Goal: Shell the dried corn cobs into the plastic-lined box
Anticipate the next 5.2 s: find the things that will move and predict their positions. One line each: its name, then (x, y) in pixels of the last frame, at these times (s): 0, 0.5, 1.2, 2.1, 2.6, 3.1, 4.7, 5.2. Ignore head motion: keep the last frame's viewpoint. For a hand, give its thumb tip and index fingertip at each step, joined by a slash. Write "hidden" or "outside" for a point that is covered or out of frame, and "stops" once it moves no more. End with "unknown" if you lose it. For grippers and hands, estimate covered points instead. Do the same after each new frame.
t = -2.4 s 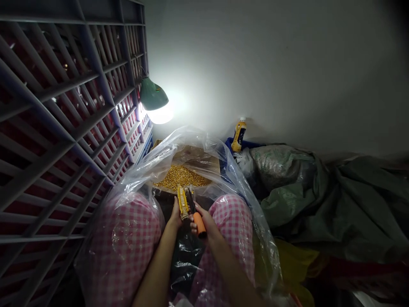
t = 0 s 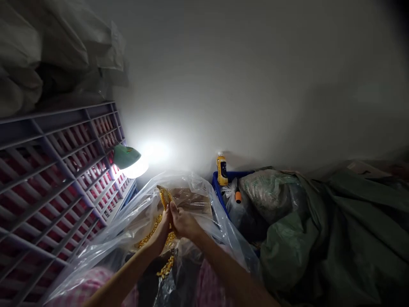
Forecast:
partly shelled corn cob: (167, 207) (154, 221) (156, 211) (158, 224) (162, 221) (166, 210) (178, 209) (175, 210)
right hand: (174, 201)/(174, 215) (158, 214)/(154, 230) (160, 206)/(158, 214) (161, 205)/(161, 213) (173, 200)/(163, 208) (163, 203)/(162, 209) (184, 197)/(176, 200) (181, 197)/(172, 202)

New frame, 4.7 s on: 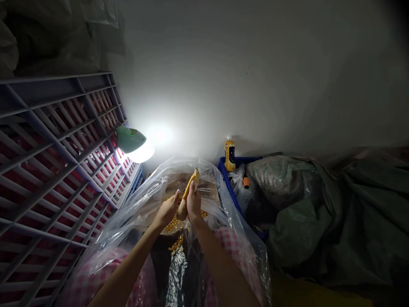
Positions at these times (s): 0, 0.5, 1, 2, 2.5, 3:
partly shelled corn cob: (188, 194) (185, 196) (178, 197) (168, 197) (168, 204) (172, 207)
left hand: (183, 193)/(185, 205) (182, 192)/(185, 205) (176, 192)/(183, 203) (158, 183)/(169, 192) (161, 186)/(166, 195) (165, 183)/(167, 196)
right hand: (193, 183)/(185, 186) (190, 183)/(181, 188) (180, 188)/(174, 196) (168, 199)/(169, 205) (167, 205)/(166, 217) (171, 203)/(170, 214)

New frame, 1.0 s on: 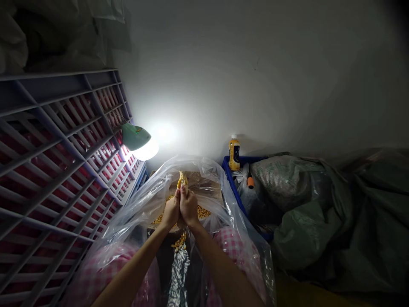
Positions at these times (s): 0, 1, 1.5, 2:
partly shelled corn cob: (181, 194) (171, 195) (171, 201) (175, 205)
left hand: (180, 189)/(187, 200) (161, 181)/(172, 190) (164, 183)/(169, 193) (169, 181)/(170, 193)
right hand: (183, 186)/(178, 194) (171, 197)/(172, 203) (170, 203)/(170, 214) (174, 201)/(173, 211)

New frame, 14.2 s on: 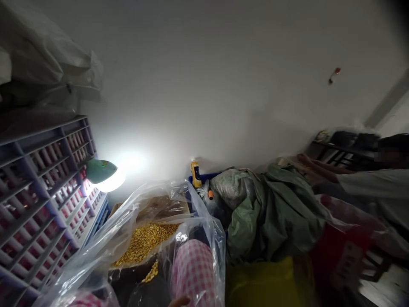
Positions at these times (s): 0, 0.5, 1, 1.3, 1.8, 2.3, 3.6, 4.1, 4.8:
large full yellow corn cob: hidden (230, 251) (119, 252) (126, 239) (134, 243) (156, 228) (149, 240) (148, 238) (142, 240)

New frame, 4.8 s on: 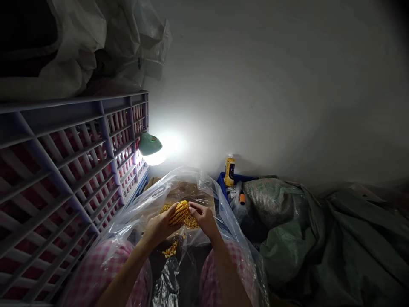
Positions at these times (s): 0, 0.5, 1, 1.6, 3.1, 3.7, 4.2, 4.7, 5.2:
large full yellow corn cob: (173, 219) (176, 221) (175, 220) (173, 224) (171, 232) (171, 237) (169, 237) (171, 241) (172, 237)

